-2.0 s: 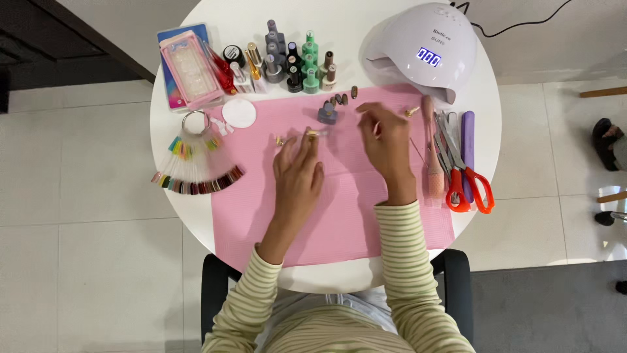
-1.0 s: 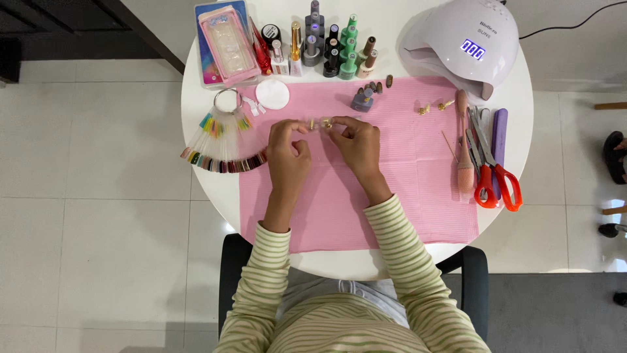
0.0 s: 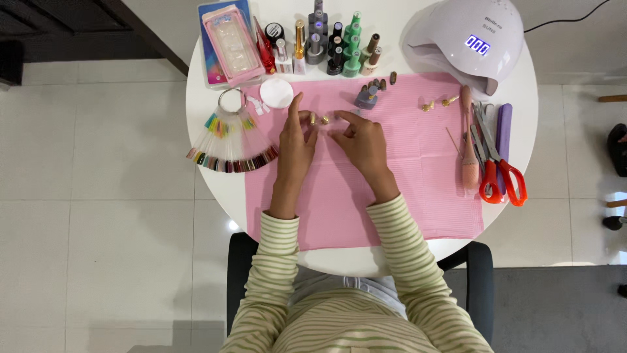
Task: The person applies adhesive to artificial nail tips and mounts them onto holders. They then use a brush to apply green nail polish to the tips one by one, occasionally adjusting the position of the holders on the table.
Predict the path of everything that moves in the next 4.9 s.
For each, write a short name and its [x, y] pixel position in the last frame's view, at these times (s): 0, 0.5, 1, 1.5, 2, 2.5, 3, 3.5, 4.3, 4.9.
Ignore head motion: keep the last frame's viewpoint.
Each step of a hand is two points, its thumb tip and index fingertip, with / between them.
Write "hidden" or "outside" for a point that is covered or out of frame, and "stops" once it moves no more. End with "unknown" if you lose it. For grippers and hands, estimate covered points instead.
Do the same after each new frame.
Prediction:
empty gold nail tip holder: hidden hidden [436, 73] [345, 112] stops
left hand: [316, 133]/[302, 94] [384, 126]/[405, 122] [320, 119]/[319, 87] [330, 135]/[309, 86] [324, 131]/[306, 83] [332, 119]/[342, 104] [426, 141]/[431, 108] [424, 101]/[433, 90] [424, 90]/[422, 95] [425, 88]/[423, 94]
right hand: [335, 135]/[335, 118] [443, 94]/[453, 72] [411, 96]/[425, 79] [363, 141]/[340, 117] [364, 142]/[333, 122] [430, 141]/[418, 123] [431, 142]/[438, 103] [441, 110]/[441, 82] [431, 97]/[431, 107] [429, 106]/[432, 107]

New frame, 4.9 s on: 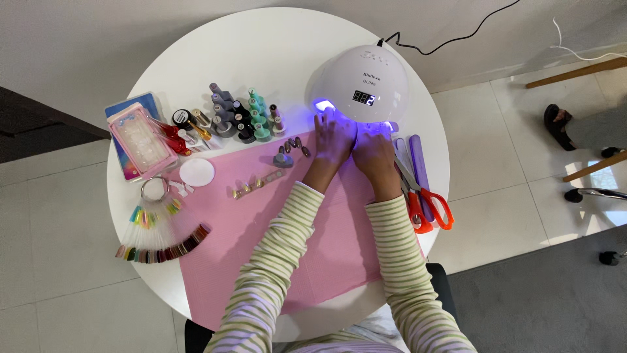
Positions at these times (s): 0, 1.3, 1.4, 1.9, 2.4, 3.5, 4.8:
gray nail polish bottle: [282, 158] [282, 158] [282, 158] [282, 158] [282, 155] [262, 175] [275, 177]
left hand: [345, 130]/[345, 135] [366, 110]/[348, 77] [367, 112]/[348, 78] [231, 152]/[227, 135] [223, 172]/[225, 162] [260, 180]/[257, 167] [272, 183]/[267, 169]
right hand: [354, 144]/[358, 144] [371, 62]/[368, 53] [381, 68]/[381, 50] [316, 147]/[304, 121] [280, 165]/[282, 139] [266, 181]/[272, 175] [287, 173]/[287, 169]

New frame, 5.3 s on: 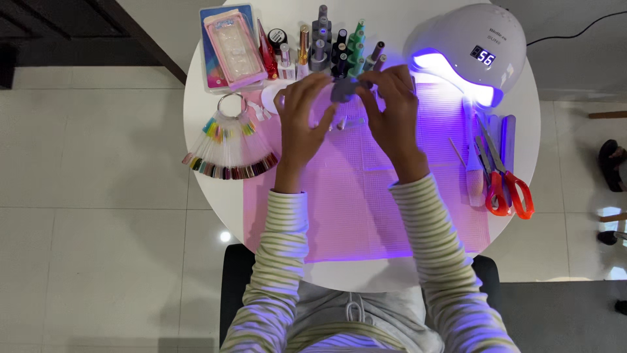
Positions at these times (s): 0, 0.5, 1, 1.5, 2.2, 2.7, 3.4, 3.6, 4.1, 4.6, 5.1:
gray nail polish bottle: [344, 90] [317, 73] stops
clear holder base strip: [336, 125] [336, 125] [336, 125] [336, 125] [338, 123] [342, 123] [341, 120] [341, 119] [343, 118] stops
left hand: [337, 101]/[332, 79] [297, 89]/[301, 77] [453, 182]/[401, 145] [398, 115]/[425, 89] [322, 151]/[312, 108] [333, 133]/[327, 110] [334, 130]/[323, 121] [338, 128]/[326, 119] [338, 128]/[330, 103] [333, 128]/[320, 95] [322, 100]/[327, 101]
right hand: [358, 85]/[359, 78] [315, 66]/[324, 58] outside [310, 224]/[263, 212] [356, 128]/[355, 113] [352, 125]/[357, 109] [349, 123]/[354, 113] [345, 122]/[351, 113] [343, 122]/[350, 113] [383, 112]/[374, 105] [376, 76]/[380, 69]

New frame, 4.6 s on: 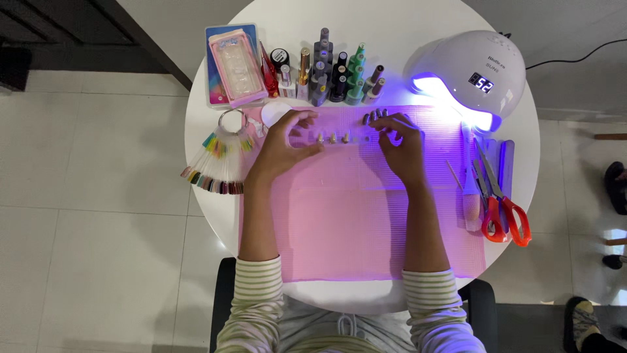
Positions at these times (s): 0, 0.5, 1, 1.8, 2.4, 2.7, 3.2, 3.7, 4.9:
cream polish bottle with white-topped brown cap: [374, 91] [374, 91] [360, 124] [366, 134] [367, 136] [363, 133] [365, 134] [364, 131] [373, 93]
left hand: [329, 150]/[318, 116] [319, 122]/[325, 122] [359, 137]/[353, 110] [363, 148]/[364, 125] [366, 150]/[365, 127] [365, 147]/[363, 125] [365, 146]/[364, 124] [363, 141]/[356, 113] [332, 122]/[335, 110]
right hand: [380, 134]/[371, 126] [375, 97]/[379, 91] [350, 130]/[359, 124] [363, 141]/[372, 126] [367, 136]/[383, 121] [370, 135]/[387, 115] [372, 134]/[389, 111] [353, 143]/[376, 110] [375, 66]/[374, 70]

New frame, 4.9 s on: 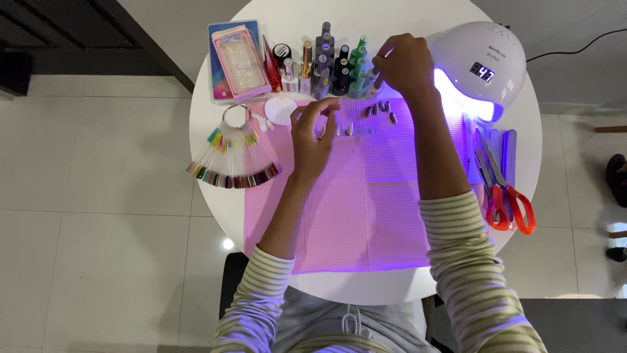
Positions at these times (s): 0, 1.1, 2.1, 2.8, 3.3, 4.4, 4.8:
cream polish bottle with dark-topped brown cap: hidden [379, 128] [392, 141] [401, 146] [399, 142] [393, 136] [392, 136]
left hand: [335, 113]/[339, 102] [373, 132]/[376, 126] [376, 134]/[387, 154] [399, 159]/[396, 146] [397, 155]/[396, 140] [393, 148]/[390, 135] [392, 148]/[390, 135]
right hand: [377, 59]/[375, 63] [382, 115]/[382, 135] [392, 119]/[405, 151] [400, 156]/[403, 141] [398, 148]/[410, 125] [396, 136]/[403, 121] [393, 137]/[405, 123]

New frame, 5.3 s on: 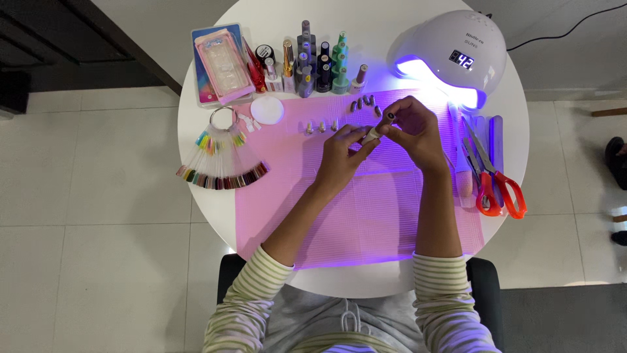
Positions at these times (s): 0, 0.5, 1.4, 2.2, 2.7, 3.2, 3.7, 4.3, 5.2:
cream polish bottle with dark-topped brown cap: [377, 129] [378, 130] [376, 131] [358, 124] [357, 127] [355, 129] [349, 131] [356, 135] [357, 137]
left hand: [378, 142]/[376, 129] [378, 141]/[375, 129] [379, 142]/[376, 128] [353, 138]/[356, 130] [352, 139]/[356, 128] [353, 141]/[356, 134] [354, 139]/[356, 128] [353, 146]/[354, 130] [353, 147]/[353, 132]
right hand: [377, 129]/[387, 116] [379, 131]/[384, 117] [378, 132]/[387, 112] [357, 129]/[373, 106] [365, 119]/[368, 103] [367, 122]/[377, 106] [388, 110]/[399, 104] [355, 127]/[373, 127] [363, 126]/[372, 122]

